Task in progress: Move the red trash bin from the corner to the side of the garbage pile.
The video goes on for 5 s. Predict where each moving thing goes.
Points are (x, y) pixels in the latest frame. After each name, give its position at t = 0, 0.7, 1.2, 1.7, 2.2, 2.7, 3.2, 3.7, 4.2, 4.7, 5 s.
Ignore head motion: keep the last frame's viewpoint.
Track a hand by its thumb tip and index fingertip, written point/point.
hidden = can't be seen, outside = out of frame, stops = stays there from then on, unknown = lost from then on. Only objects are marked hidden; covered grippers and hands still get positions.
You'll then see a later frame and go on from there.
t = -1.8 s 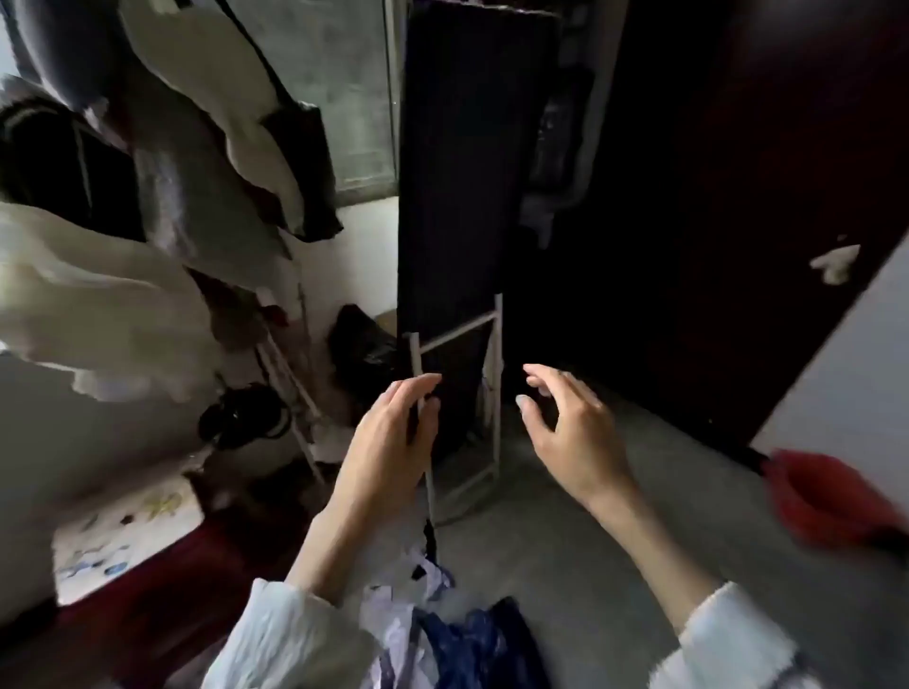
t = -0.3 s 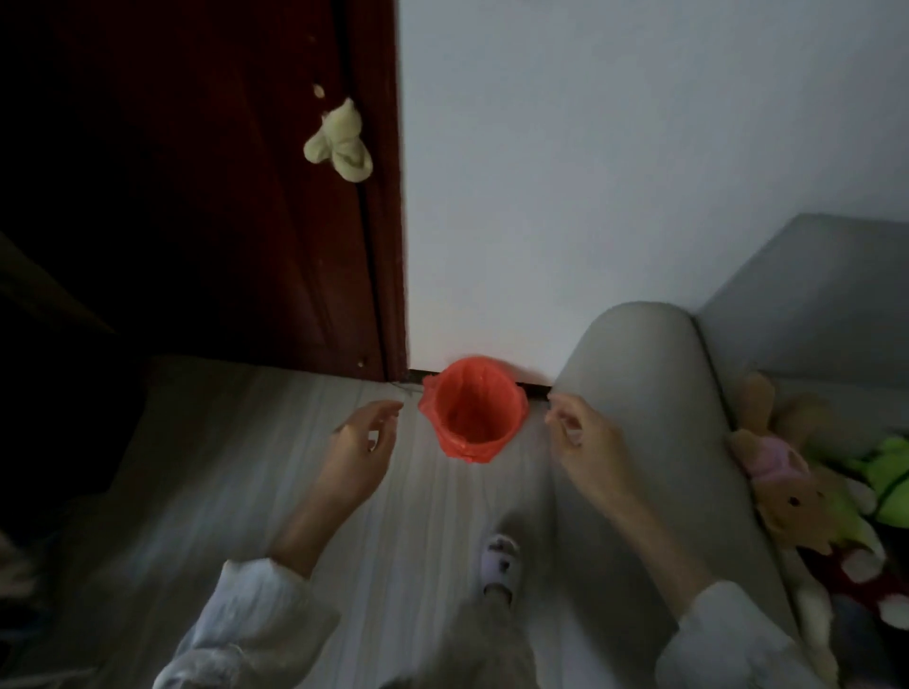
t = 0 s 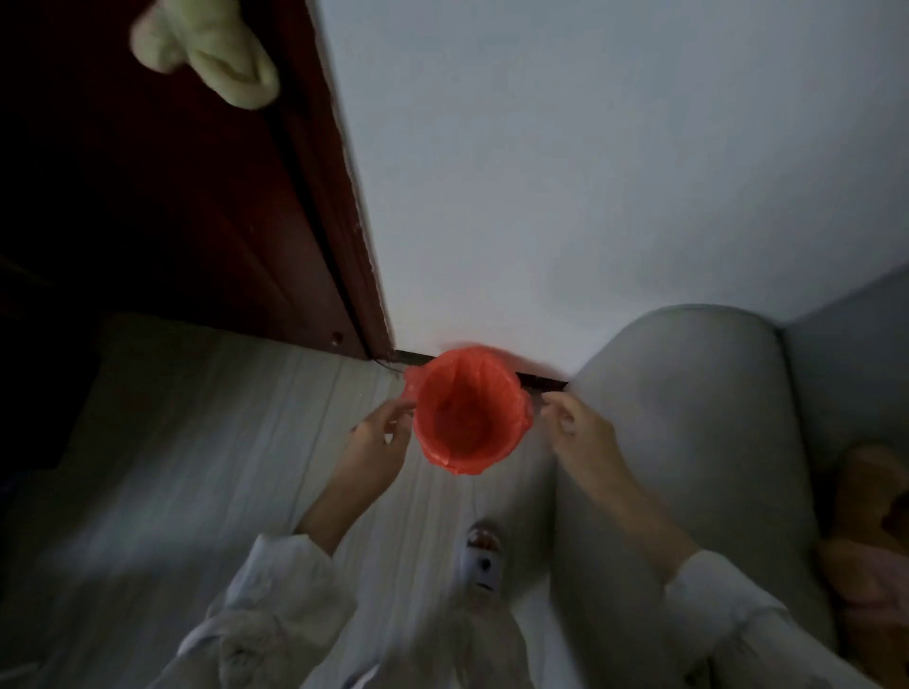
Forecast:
red trash bin with red liner: (470, 409) (466, 409) (452, 417) (338, 394) outside hidden hidden hidden hidden hidden hidden
left hand: (405, 417)/(417, 404) (429, 404)/(420, 385) (393, 406)/(395, 396) (174, 428)/(190, 398) unknown
right hand: (546, 413)/(540, 396) (520, 403)/(515, 403) (511, 393)/(505, 397) (430, 327)/(435, 352) outside unknown

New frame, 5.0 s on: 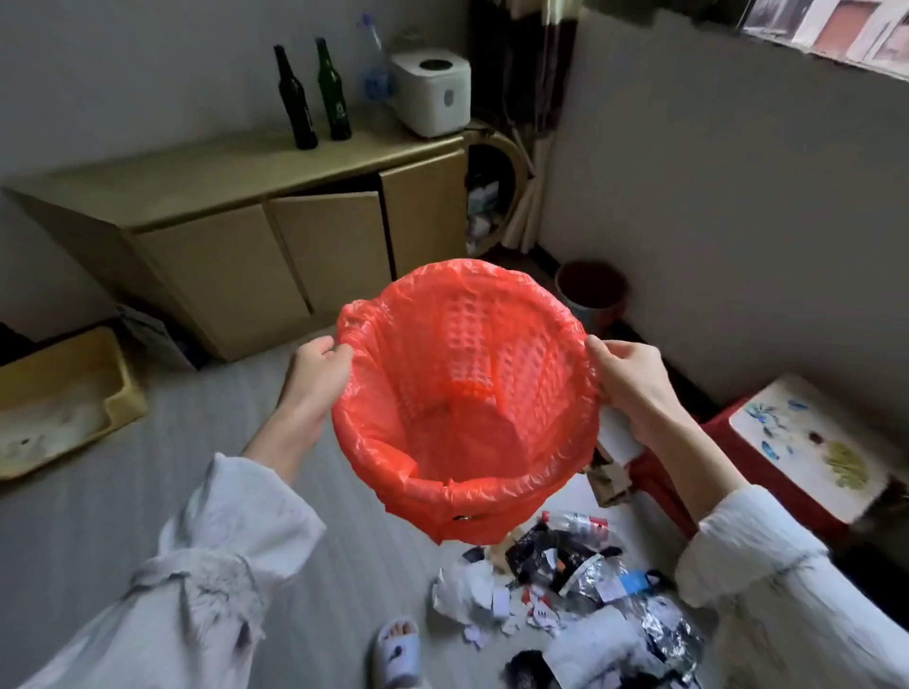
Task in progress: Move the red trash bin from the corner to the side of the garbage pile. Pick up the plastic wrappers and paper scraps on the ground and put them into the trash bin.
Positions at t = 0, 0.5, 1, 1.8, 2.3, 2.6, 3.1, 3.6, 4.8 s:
red trash bin with red liner: (467, 401) (385, 456) (371, 512) (397, 492) stops
clear plastic bag: (460, 591) (460, 591) (460, 591) (460, 591) (460, 591) (466, 593) (468, 592) (461, 598) (387, 489)
white packaging scrap with black patch: hidden hidden (502, 604) (502, 604) (502, 604) (502, 604) (502, 604) (505, 623) (424, 505)
left hand: (347, 349)/(347, 352) (315, 435)/(320, 438) (324, 516)/(322, 510) (376, 502)/(377, 491) (452, 608)/(466, 557) (465, 593)/(477, 557) (455, 589)/(462, 586) (450, 604)/(478, 579) (377, 505)/(384, 485)
right hand: (588, 339)/(580, 375) (450, 427)/(440, 424) (415, 487)/(411, 486) (451, 494)/(454, 487) (479, 584)/(486, 565) (476, 589)/(478, 565) (470, 633)/(480, 603) (504, 640)/(510, 599) (428, 501)/(430, 500)

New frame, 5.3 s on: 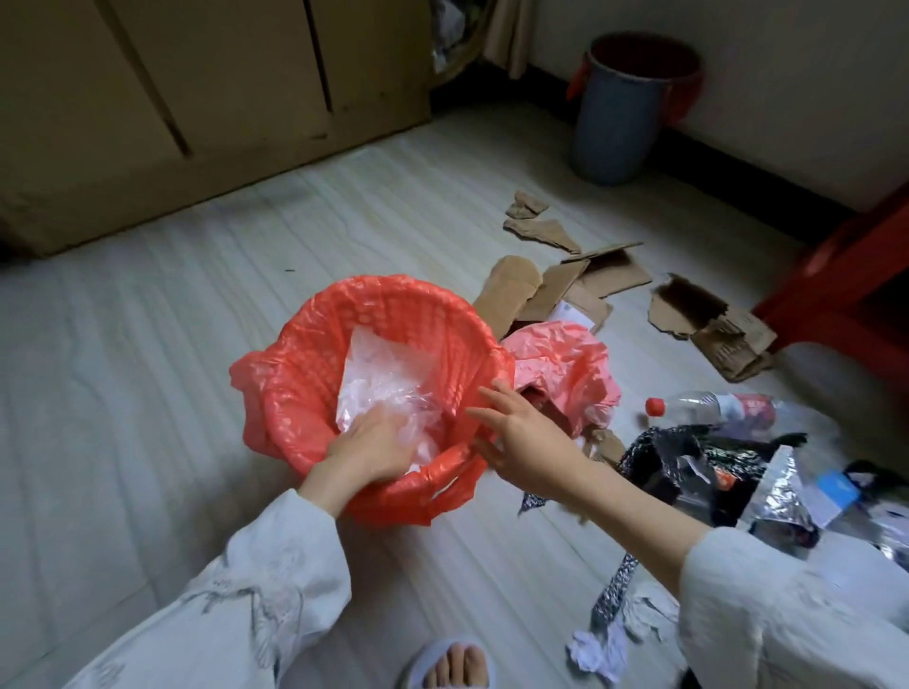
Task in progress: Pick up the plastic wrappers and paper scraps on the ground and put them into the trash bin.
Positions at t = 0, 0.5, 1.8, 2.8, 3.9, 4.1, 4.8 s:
clear plastic bag: (386, 391) (394, 414) stops
black bubble wrap strip bunched with brown wrapper: (636, 476) (636, 476) (636, 476) (589, 492) (532, 350) (407, 341) (402, 384)
red wrapper bunched with paper scraps: (650, 604) (650, 604) (650, 604) (594, 564) (571, 317) (490, 286) (421, 411)
left hand: (409, 436)/(406, 416) (528, 452)/(550, 431) (567, 609)/(582, 538) (544, 546)/(549, 545) (436, 289)/(462, 254) (336, 290)/(357, 256) (331, 360)/(351, 339)
right hand: (472, 434)/(467, 411) (584, 459)/(571, 424) (620, 625)/(640, 543) (613, 589)/(615, 588) (570, 337)/(577, 303) (490, 306)/(497, 283) (418, 356)/(440, 293)

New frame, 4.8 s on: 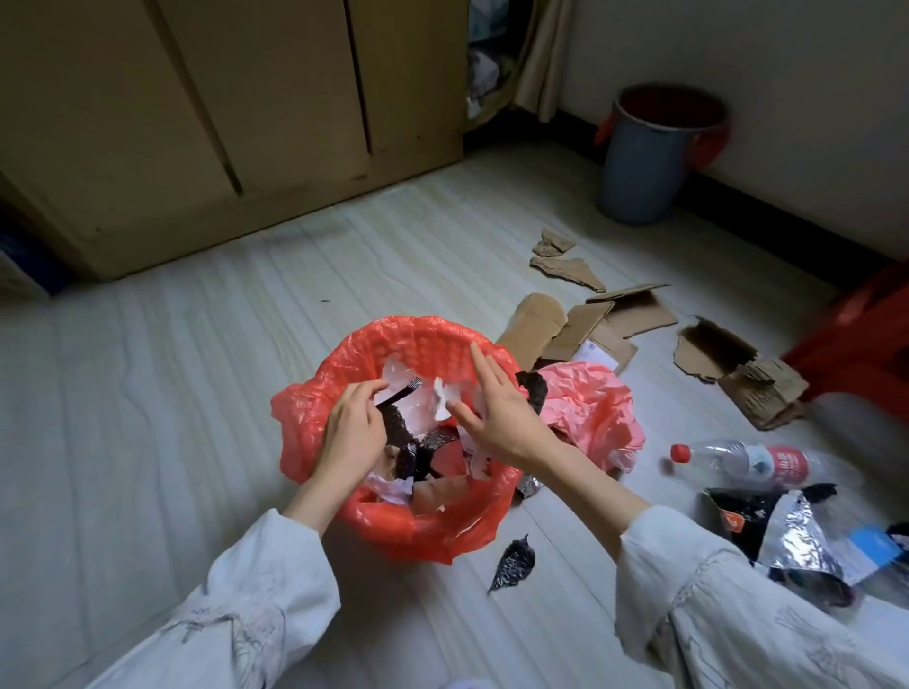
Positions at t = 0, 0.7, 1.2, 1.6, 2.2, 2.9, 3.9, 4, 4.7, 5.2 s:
black bubble wrap strip bunched with brown wrapper: (423, 452) (423, 452) (462, 427) (459, 428) (449, 445) (415, 452) stops
small black bubble wrap scrap: (513, 564) (513, 564) (513, 564) (513, 564) (513, 564) (513, 564) (561, 499) (551, 499) (592, 486) (538, 336)
white paper slip: (624, 507) (624, 507) (624, 507) (624, 507) (624, 507) (624, 507) (613, 547) (621, 516) (659, 423) (642, 300)
crumpled pink plastic bag: (589, 409) (589, 409) (589, 409) (589, 409) (589, 409) (589, 409) (589, 409) (589, 409) (642, 412) (663, 366)
left hand: (366, 398)/(385, 378) (454, 407)/(471, 390) (425, 517)/(459, 447) (438, 500)/(458, 450) (408, 516)/(427, 443) (588, 505)/(616, 485) (551, 495)/(554, 501) (539, 506)/(547, 502) (573, 496)/(595, 480) (543, 330)/(542, 327)
right hand: (448, 400)/(470, 339) (532, 436)/(518, 419) (493, 449)/(497, 389) (490, 443)/(492, 387) (495, 446)/(487, 394) (659, 493)/(644, 463) (633, 553)/(633, 556) (640, 524)/(640, 524) (687, 426)/(677, 438) (691, 311)/(676, 305)

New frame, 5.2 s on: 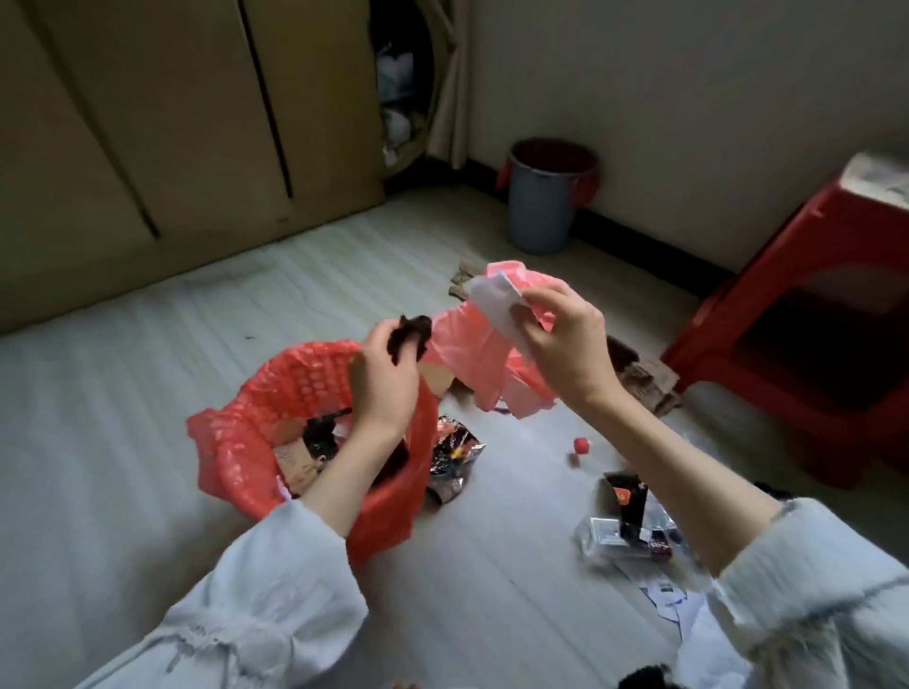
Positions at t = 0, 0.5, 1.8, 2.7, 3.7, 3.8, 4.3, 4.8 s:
small black bubble wrap scrap: (411, 337) (302, 398) (321, 506) stops
white paper slip: (497, 304) (377, 397) (375, 511) hidden hidden hidden hidden hidden
crumpled pink plastic bag: (490, 345) (320, 378) (330, 463) (320, 475) (310, 458) stops
black and silver snack wrapper: (452, 457) (452, 457) (452, 457) (452, 457) (452, 457) (452, 457) (443, 463) (447, 483)
small folded paper scrap: hidden (493, 397) (493, 397) (493, 397) (493, 397) (493, 397) (492, 395) (507, 462)
left hand: (413, 331)/(414, 329) (296, 400)/(301, 394) (361, 499)/(363, 456) (380, 490)/(371, 440) (510, 451)/(520, 435) (497, 466)/(503, 432) (471, 515)/(472, 474) (443, 522)/(471, 494)
right hand: (517, 305)/(508, 303) (389, 390)/(388, 403) (395, 442)/(397, 386) (398, 445)/(396, 391) (535, 464)/(533, 444) (538, 473)/(535, 452) (492, 422)/(490, 394) (530, 490)/(524, 489)

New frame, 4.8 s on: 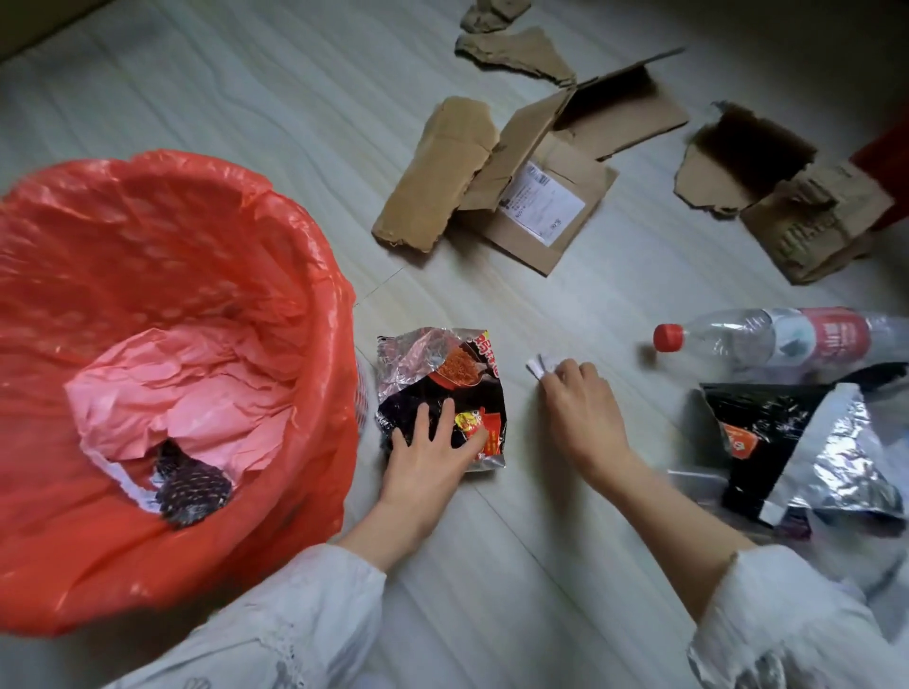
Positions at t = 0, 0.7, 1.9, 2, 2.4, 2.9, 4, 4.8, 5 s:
red trash bin with red liner: (168, 391) (168, 391) (168, 391) (157, 377) (256, 353) (487, 341) (497, 315) stops
black and silver snack wrapper: (440, 398) (433, 307) (254, 345) (246, 346) (506, 348) stops
small folded paper scrap: (540, 368) (644, 202) hidden hidden hidden hidden hidden hidden hidden
left hand: (430, 460)/(477, 415) (270, 385)/(310, 209) (321, 419)/(326, 374) (314, 388)/(320, 361) (272, 516)/(307, 483) (515, 528)/(563, 467) outside outside (729, 647)/(727, 626)
right hand: (574, 414)/(565, 408) (775, 196)/(709, 183) (342, 442)/(281, 353) (352, 447)/(299, 379) (403, 489)/(425, 457) (820, 565)/(801, 440) outside outside outside

